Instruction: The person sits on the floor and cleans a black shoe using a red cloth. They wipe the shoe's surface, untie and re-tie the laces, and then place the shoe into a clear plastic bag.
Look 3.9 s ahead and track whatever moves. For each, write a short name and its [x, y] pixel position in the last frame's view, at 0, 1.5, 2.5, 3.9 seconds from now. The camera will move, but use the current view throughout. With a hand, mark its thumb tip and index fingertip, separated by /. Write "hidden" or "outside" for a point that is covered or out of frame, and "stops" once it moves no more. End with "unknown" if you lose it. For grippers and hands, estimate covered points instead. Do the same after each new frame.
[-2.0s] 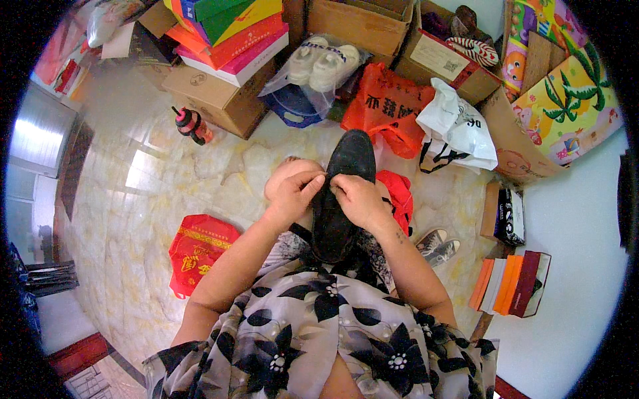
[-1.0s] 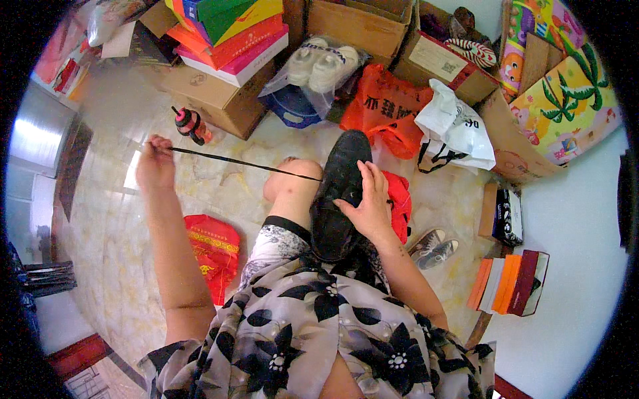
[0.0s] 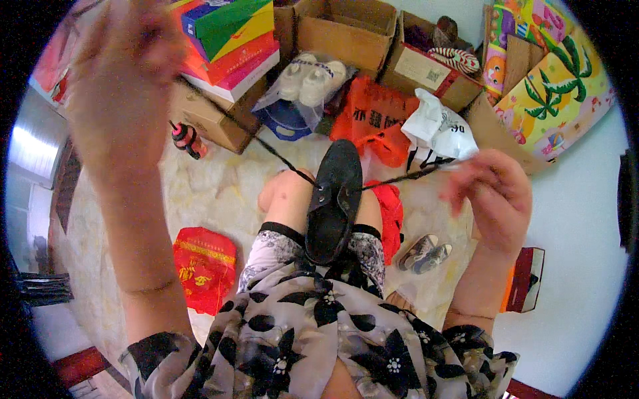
black shoelace: [334, 189] [340, 184] [392, 110] [336, 189]
left hand: [137, 27]/[152, 2] [368, 115]/[372, 112] [411, 36]/[422, 10] [322, 214]/[320, 193]
right hand: [473, 184]/[463, 164] [461, 135]/[453, 103] [451, 46]/[461, 23] [350, 180]/[347, 175]

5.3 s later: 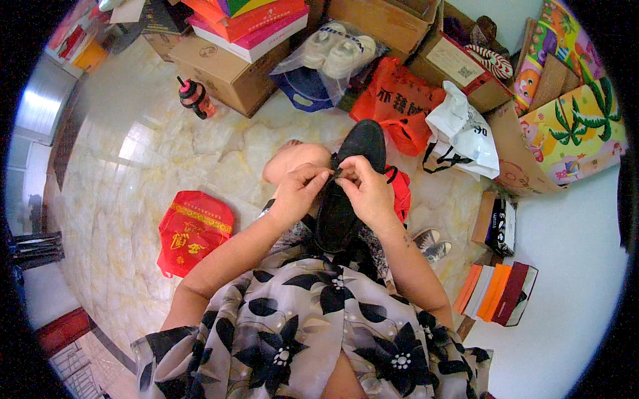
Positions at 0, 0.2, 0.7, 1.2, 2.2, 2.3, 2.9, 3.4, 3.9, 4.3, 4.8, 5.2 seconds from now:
black shoelace: [335, 175] [335, 174] [274, 154] [314, 178] [325, 135] [311, 118] [358, 173] [324, 165] [321, 165] stops
left hand: [326, 178]/[328, 172] [326, 172]/[326, 170] [184, 116]/[187, 114] [283, 153]/[283, 140] [268, 52]/[286, 43] [231, 20]/[252, 7] [359, 171]/[360, 165] [361, 195]/[361, 191] [354, 191]/[357, 187] [358, 196]/[358, 191] [358, 193]/[356, 191] [355, 192]/[351, 191]
right hand: [340, 180]/[345, 167] [338, 182]/[342, 165] [361, 197]/[383, 161] [365, 198]/[378, 171] [362, 199]/[373, 177] [361, 199]/[372, 176] [369, 196]/[375, 186] [374, 199]/[373, 188] [375, 197]/[372, 189] [376, 198]/[375, 193] [370, 199]/[371, 192] [367, 199]/[368, 191]

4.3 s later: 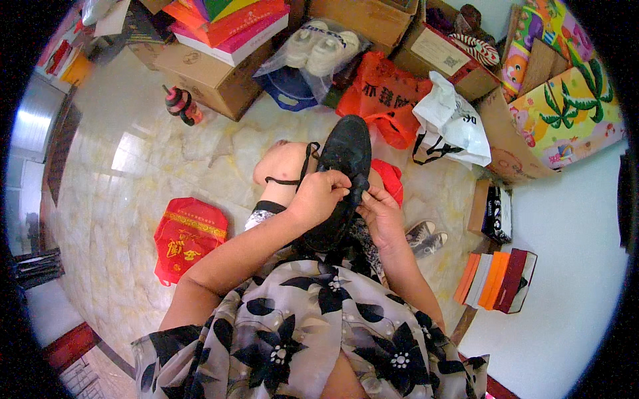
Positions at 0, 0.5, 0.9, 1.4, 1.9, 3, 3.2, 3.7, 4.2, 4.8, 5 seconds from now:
black shoelace: [308, 165] [307, 164] [305, 163] [305, 163] [305, 163] [313, 154] [346, 179] [345, 181] [340, 182] [364, 183] [392, 193]
left hand: [346, 192]/[346, 187] [346, 189]/[345, 187] [343, 188]/[339, 187] [345, 186]/[343, 184] [346, 188]/[344, 186] [346, 190]/[345, 167] [324, 184]/[340, 154] [310, 190]/[330, 158] [308, 191]/[327, 163] [328, 202]/[338, 187] [326, 202]/[334, 190]
right hand: [365, 193]/[364, 188] [359, 194]/[360, 187] [356, 194]/[356, 187] [353, 196]/[357, 185] [357, 194]/[359, 186] [368, 185]/[368, 185] [379, 187]/[378, 186] [389, 184]/[386, 185] [355, 183]/[352, 184] [405, 180]/[402, 181] [468, 184]/[465, 182]

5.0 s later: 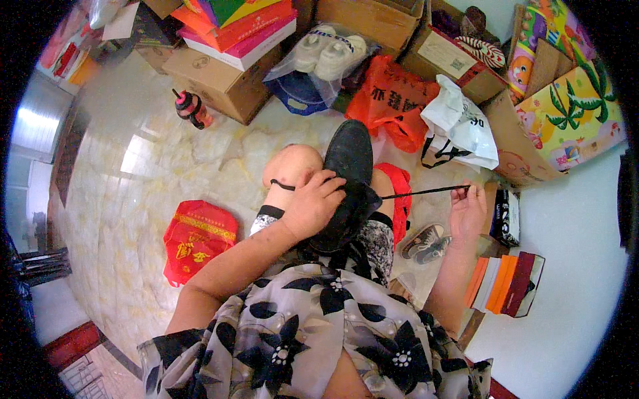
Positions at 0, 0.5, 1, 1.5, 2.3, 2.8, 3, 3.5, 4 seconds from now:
black shoelace: [399, 196] [376, 191] [342, 183] [341, 187] [345, 186] stops
left hand: [335, 205]/[343, 193] [353, 199]/[356, 188] [302, 182]/[305, 166] [322, 197]/[328, 169] [326, 187]/[324, 175] [322, 166]/[322, 178] [339, 174]/[338, 186] [336, 187]/[332, 199] [336, 197]/[331, 206]
right hand: [474, 187]/[472, 185] [484, 178]/[482, 183] [398, 197]/[397, 198] [349, 199]/[360, 182] [355, 200]/[354, 189] [349, 200]/[347, 197] [365, 196]/[359, 194] [379, 183]/[368, 184] [370, 183]/[362, 184]

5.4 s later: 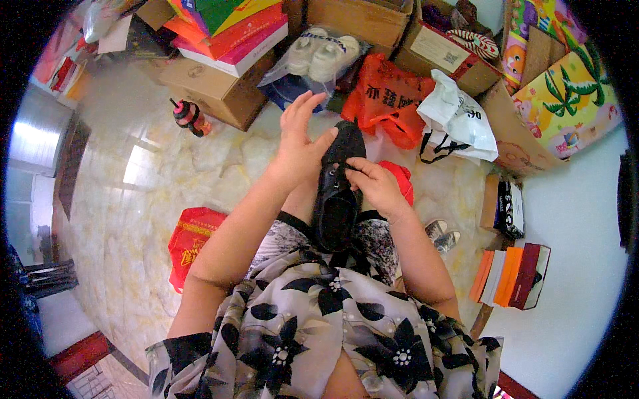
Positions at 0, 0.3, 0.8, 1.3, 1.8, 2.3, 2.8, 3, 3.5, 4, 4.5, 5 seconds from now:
black shoelace: [340, 170] [340, 166] [347, 167] [346, 187] [345, 212] [341, 184] [340, 179] [336, 165] [344, 166] [353, 176] [351, 174] [340, 186]
left hand: [325, 126]/[321, 101] [329, 167]/[331, 157] [350, 177]/[343, 164] [344, 196]/[343, 189] [337, 214]/[338, 206] [305, 167]/[303, 162] [308, 170]/[306, 167] [328, 155]/[329, 153] [351, 172]/[351, 157] [349, 181]/[350, 175] [349, 179]/[349, 174] [314, 152]/[308, 149]
right hand: [348, 175]/[345, 169] [345, 170]/[343, 171] [353, 154]/[352, 156] [356, 194]/[351, 179] [352, 223]/[357, 214] [388, 198]/[388, 191] [379, 168]/[367, 162] [342, 180]/[342, 172] [354, 171]/[356, 167] [362, 183]/[359, 167] [355, 187]/[358, 164] [369, 215]/[367, 195]

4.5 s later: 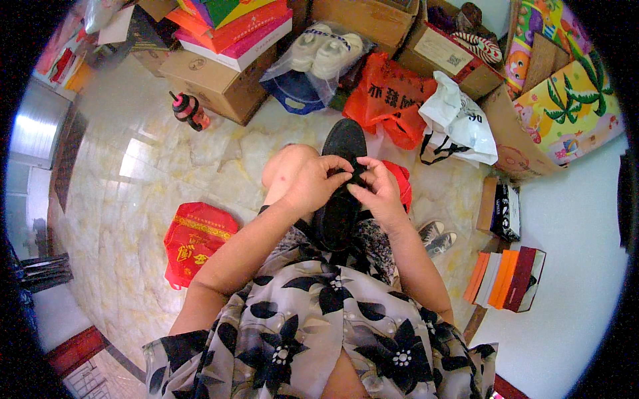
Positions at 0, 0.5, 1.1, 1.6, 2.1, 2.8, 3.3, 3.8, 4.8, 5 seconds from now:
black lace-up shoe: [340, 186] [340, 184] [341, 185] [341, 185] [342, 186] [326, 180] [343, 198] [358, 199] [343, 201] [341, 202]
black shoelace: [353, 175] [341, 185] [343, 186] [343, 186] [349, 197] [331, 179] [351, 190] [359, 198] [344, 203] [342, 204]
left hand: [352, 179]/[351, 174] [316, 151]/[310, 147] [308, 154]/[308, 147] [330, 202]/[332, 178] [334, 190]/[340, 176] [310, 176]/[316, 164] [356, 192]/[365, 171] outside outside outside
right hand: [357, 187]/[361, 164] [369, 215]/[368, 196] [371, 197]/[370, 184] [363, 192]/[367, 182] [357, 203]/[361, 188] [327, 222]/[350, 190] [352, 212]/[356, 187] [366, 216]/[375, 198] [355, 220]/[361, 199] [352, 220]/[358, 201]

